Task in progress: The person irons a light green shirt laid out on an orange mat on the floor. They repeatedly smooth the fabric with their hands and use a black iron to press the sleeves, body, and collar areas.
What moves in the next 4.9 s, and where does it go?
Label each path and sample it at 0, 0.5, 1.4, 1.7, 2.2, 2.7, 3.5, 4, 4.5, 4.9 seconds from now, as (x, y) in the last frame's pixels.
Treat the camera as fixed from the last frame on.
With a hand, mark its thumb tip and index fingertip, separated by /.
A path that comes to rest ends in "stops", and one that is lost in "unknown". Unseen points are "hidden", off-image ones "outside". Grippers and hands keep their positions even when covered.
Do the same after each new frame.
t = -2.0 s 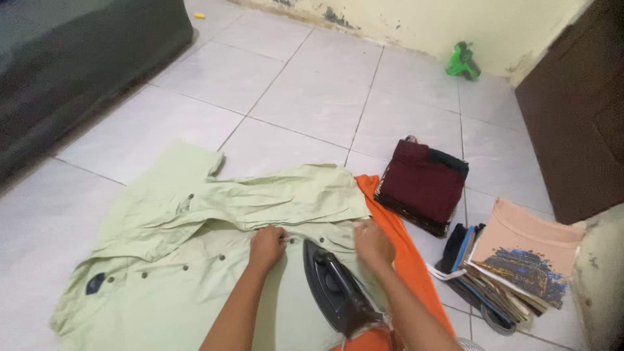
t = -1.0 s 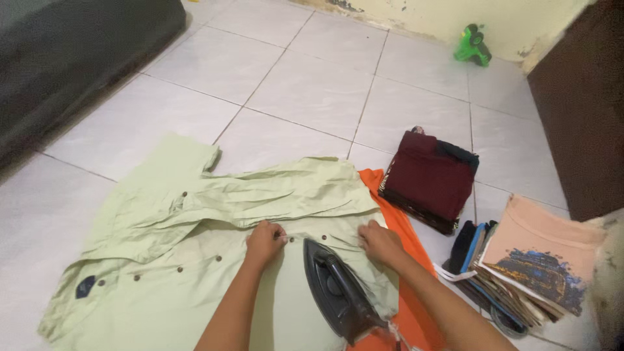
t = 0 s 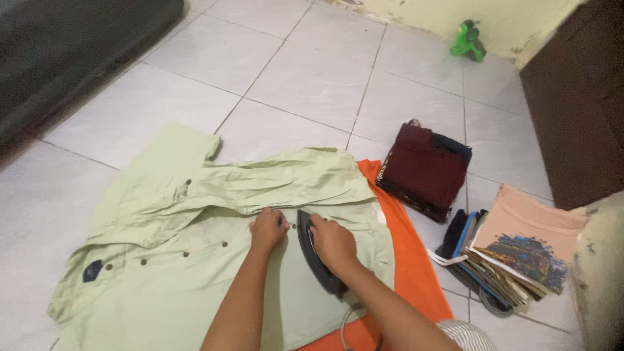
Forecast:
black iron: (321, 253) (357, 258) (383, 248) (391, 242) (394, 263) (366, 295) (356, 310) (293, 328) (265, 285) (263, 293)
light green button-up shirt: (220, 248) (223, 246) (223, 246) (227, 246) (226, 260) (221, 272) (220, 273) (229, 268) (226, 262) (219, 264)
left hand: (288, 226)/(283, 223) (288, 225)/(284, 222) (285, 224)/(284, 224) (303, 245)/(302, 241) (324, 350)/(323, 345) outside outside outside outside (170, 345)/(174, 330)
right hand: (312, 227)/(315, 223) (352, 234)/(362, 231) (380, 225)/(395, 225) (386, 217)/(404, 216) (397, 257)/(391, 249) (369, 302)/(360, 290) (358, 318)/(349, 305) (287, 343)/(281, 332) (250, 279)/(249, 276) (249, 301)/(249, 288)

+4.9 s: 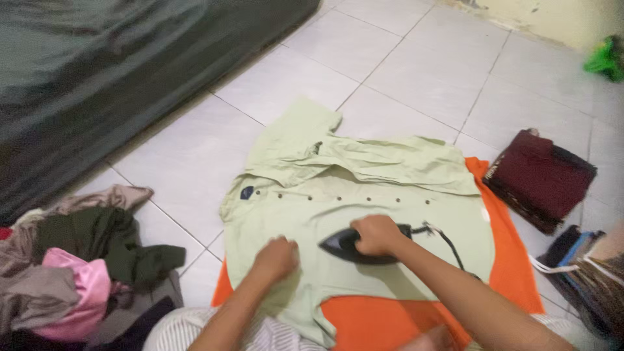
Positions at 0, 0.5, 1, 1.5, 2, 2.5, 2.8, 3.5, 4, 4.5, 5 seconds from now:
black iron: (365, 245) (330, 227) (323, 228) (379, 247) (313, 267) (277, 242) (282, 250) (438, 252) (376, 230) (394, 227) (426, 245)
left hand: (293, 262)/(294, 254) (259, 210)/(254, 207) (257, 211)/(249, 209) (248, 228)/(221, 214) (240, 237)/(235, 242) (223, 222)/(223, 225) (235, 234)/(231, 233) (311, 235)/(308, 213) (341, 233)/(332, 210) (369, 233)/(361, 209) (395, 222)/(395, 205)
right hand: (360, 243)/(360, 234) (313, 233)/(324, 216) (302, 230)/(317, 218) (359, 231)/(380, 228) (291, 275)/(307, 258) (251, 242)/(267, 231) (259, 255)/(273, 240) (415, 229)/(435, 228) (360, 207)/(376, 203) (387, 203)/(401, 203) (417, 220)/(434, 222)

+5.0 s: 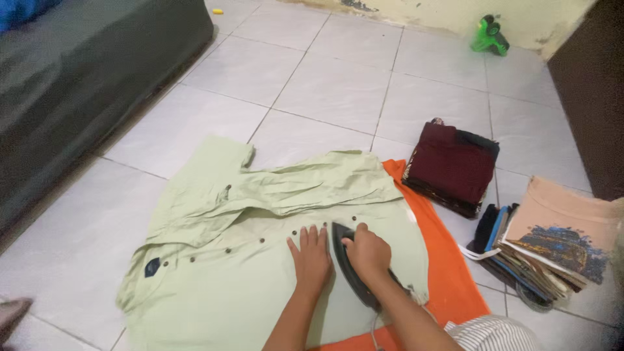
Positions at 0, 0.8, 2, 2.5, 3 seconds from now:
black iron: (358, 265) (388, 237) (410, 279) (453, 217) (466, 227)
left hand: (325, 246)/(321, 228) (378, 273)/(376, 252) (275, 345)/(278, 338) (338, 328)/(336, 323) (263, 339)/(263, 326)
right hand: (344, 240)/(361, 239) (374, 216)/(391, 212) (395, 281)/(397, 258) (462, 228)/(468, 230) (469, 242)/(481, 237)

